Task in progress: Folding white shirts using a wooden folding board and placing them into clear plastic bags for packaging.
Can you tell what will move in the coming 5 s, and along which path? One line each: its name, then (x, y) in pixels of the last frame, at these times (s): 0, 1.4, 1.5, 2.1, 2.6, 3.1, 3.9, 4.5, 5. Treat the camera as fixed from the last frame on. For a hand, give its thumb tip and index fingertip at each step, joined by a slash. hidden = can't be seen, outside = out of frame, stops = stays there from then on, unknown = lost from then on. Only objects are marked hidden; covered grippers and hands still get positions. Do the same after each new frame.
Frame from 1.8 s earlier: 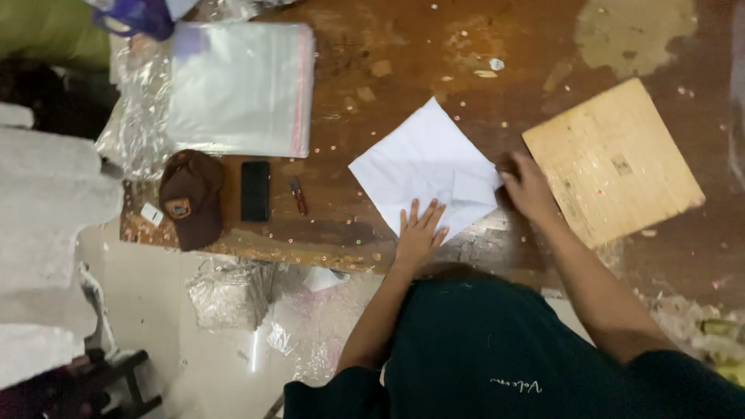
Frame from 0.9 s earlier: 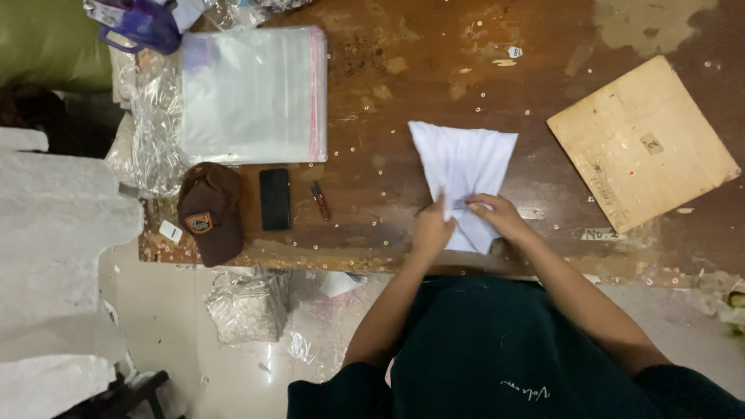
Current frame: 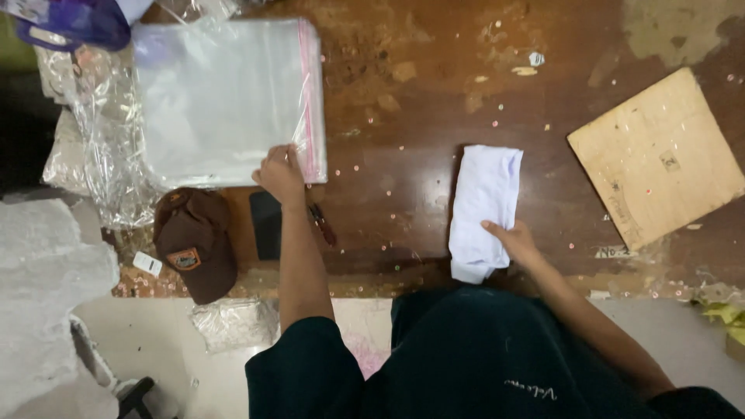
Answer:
white shirt: (484, 209) (604, 251) (594, 244) (533, 227) (530, 212) (529, 209) (525, 197) (509, 165) (505, 168)
clear plastic bag: (227, 102) (459, 189) (460, 188) (543, 205) (560, 227) (529, 209) (528, 198) (511, 174) (508, 177)
left hand: (292, 148)/(292, 150) (528, 240)/(528, 217) (527, 232)/(529, 214) (597, 302)/(614, 289) (622, 331)/(617, 294) (495, 251)/(473, 242) (509, 300)/(487, 259) (469, 265)/(465, 259) (465, 257)/(470, 259)
right hand: (480, 223)/(491, 227) (605, 286)/(613, 279) (602, 288)/(607, 277) (551, 285)/(555, 270) (535, 250)/(556, 221) (557, 253)/(590, 226) (569, 263)/(573, 251) (516, 282)/(514, 264) (475, 282)/(475, 277)

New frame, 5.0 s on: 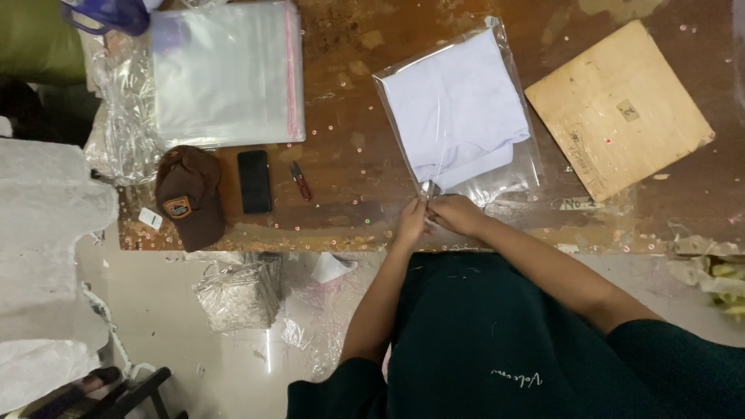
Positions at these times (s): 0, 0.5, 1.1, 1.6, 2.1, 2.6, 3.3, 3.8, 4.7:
white shirt: (455, 108) (454, 108) (451, 97) (450, 104) (448, 120) (448, 114) outside hidden hidden
clear plastic bag: (459, 116) (456, 118) (454, 104) (452, 108) (448, 120) (448, 114) outside hidden hidden
left hand: (423, 196)/(431, 203) (407, 194)/(408, 196) (402, 180)/(401, 180) (403, 189)/(400, 191) (408, 184)/(398, 174) (439, 205)/(428, 175) (456, 183)/(460, 171) (464, 203)/(469, 180) outside

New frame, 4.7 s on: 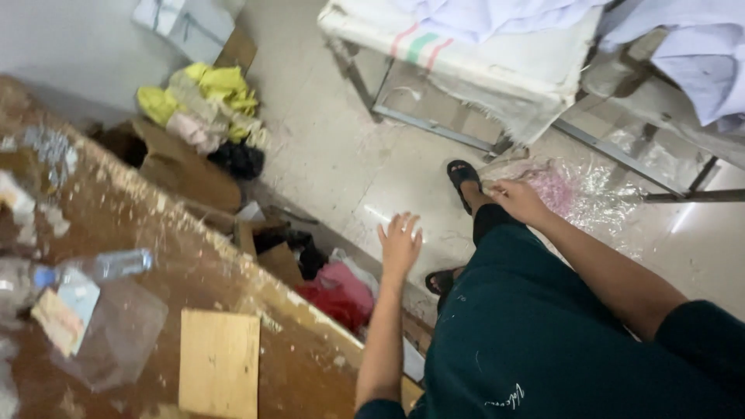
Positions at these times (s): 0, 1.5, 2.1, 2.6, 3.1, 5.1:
white shirt: (501, 16) outside (299, 229) (195, 355) outside (311, 418)
left hand: (420, 230)/(419, 217) (300, 52)/(300, 54) (315, 313)/(319, 310) outside/(332, 410) outside outside
right hand: (488, 191)/(487, 187) (453, 49)/(452, 41) (293, 143)/(297, 141) outside outside unknown

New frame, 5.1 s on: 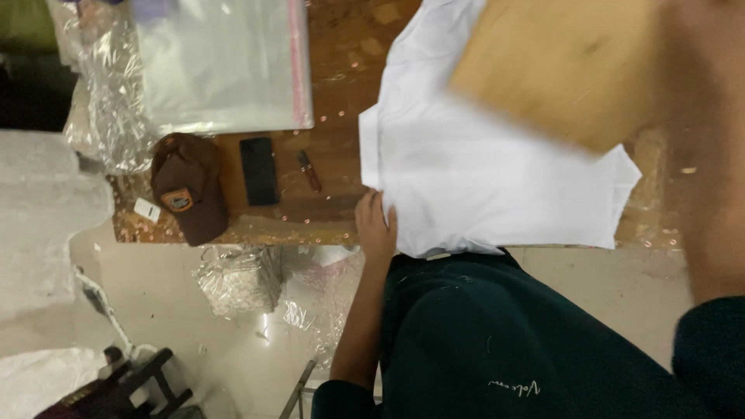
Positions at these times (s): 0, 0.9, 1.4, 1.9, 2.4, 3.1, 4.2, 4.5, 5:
white shirt: (489, 169) (526, 149) (531, 162) (533, 164) (541, 131) (540, 99) (509, 140) (511, 144) (513, 145)
left hand: (391, 207)/(383, 192) (352, 194)/(338, 181) (430, 260)/(428, 254) (438, 250)/(443, 258) (437, 186)/(440, 178) (442, 141)/(441, 128) (422, 148)/(425, 159) (425, 179)/(428, 181) (464, 112)/(447, 88)

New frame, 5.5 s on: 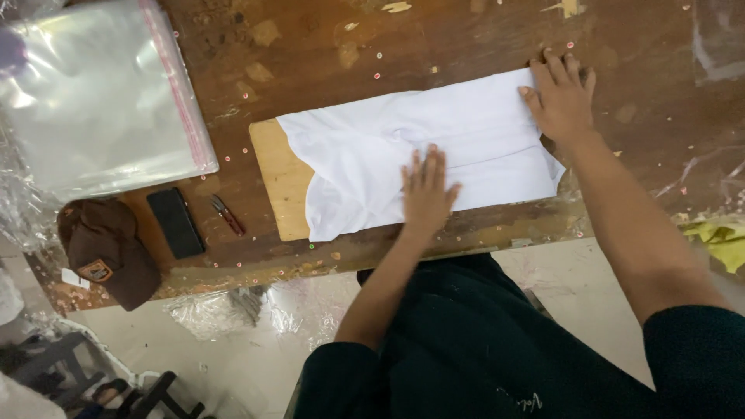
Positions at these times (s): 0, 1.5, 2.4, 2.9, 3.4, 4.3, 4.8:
white shirt: (419, 154) (324, 188) (337, 174) (342, 173) (345, 169) (346, 162) (346, 173)
wooden folding board: (281, 178) (267, 188) (388, 229) (397, 225) (394, 225) (508, 254) (546, 70)
left hand: (464, 185)/(447, 151) (295, 255)/(293, 255) (316, 267)/(308, 248) (319, 235)/(312, 226) (315, 233)/(311, 229) (334, 176)/(325, 146) (338, 233)/(306, 230)
right hand: (525, 86)/(535, 62) (302, 148)/(299, 121) (422, 177)/(409, 163) (404, 178)/(417, 167) (425, 204)/(437, 193) (555, 297)/(552, 295) (515, 149)/(527, 136)

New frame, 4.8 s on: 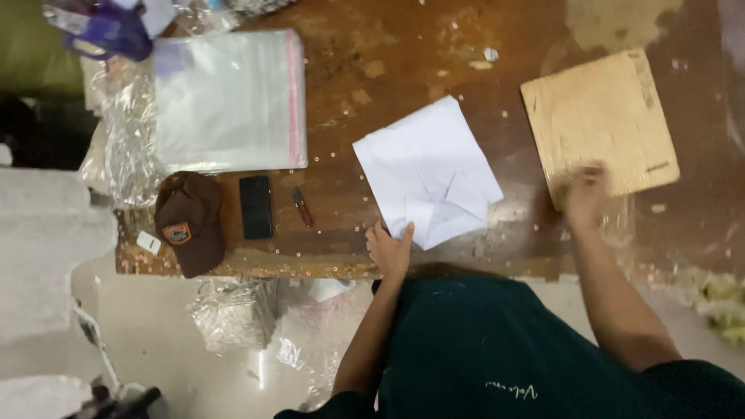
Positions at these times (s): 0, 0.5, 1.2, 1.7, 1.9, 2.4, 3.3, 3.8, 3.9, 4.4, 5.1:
white shirt: (427, 172) (432, 186) (428, 167) (419, 161) (427, 166) (509, 209) (469, 236) (455, 163) (450, 146) (446, 166) (468, 153)
clear plastic bag: hidden hidden hidden (217, 85) (246, 88) (392, 168) (425, 157) (451, 164) (451, 159) (447, 172) (464, 143)
left hand: (412, 220)/(378, 218) (414, 224)/(388, 214) (370, 179)/(368, 169) (270, 127)/(272, 128) (299, 139)/(300, 146) (414, 232)/(408, 230) (437, 201)/(457, 201) (513, 281)/(531, 272) (508, 286)/(527, 276) (423, 218)/(402, 201) (499, 198)/(495, 171)
right hand: (576, 174)/(587, 166) (474, 187)/(480, 178) (422, 178)/(435, 180) (413, 171)/(424, 178) (423, 178)/(433, 188) (499, 228)/(512, 245) (484, 263)/(483, 252) (456, 211)/(463, 204) (448, 197)/(458, 187) (444, 219)/(455, 191) (476, 211)/(470, 211)

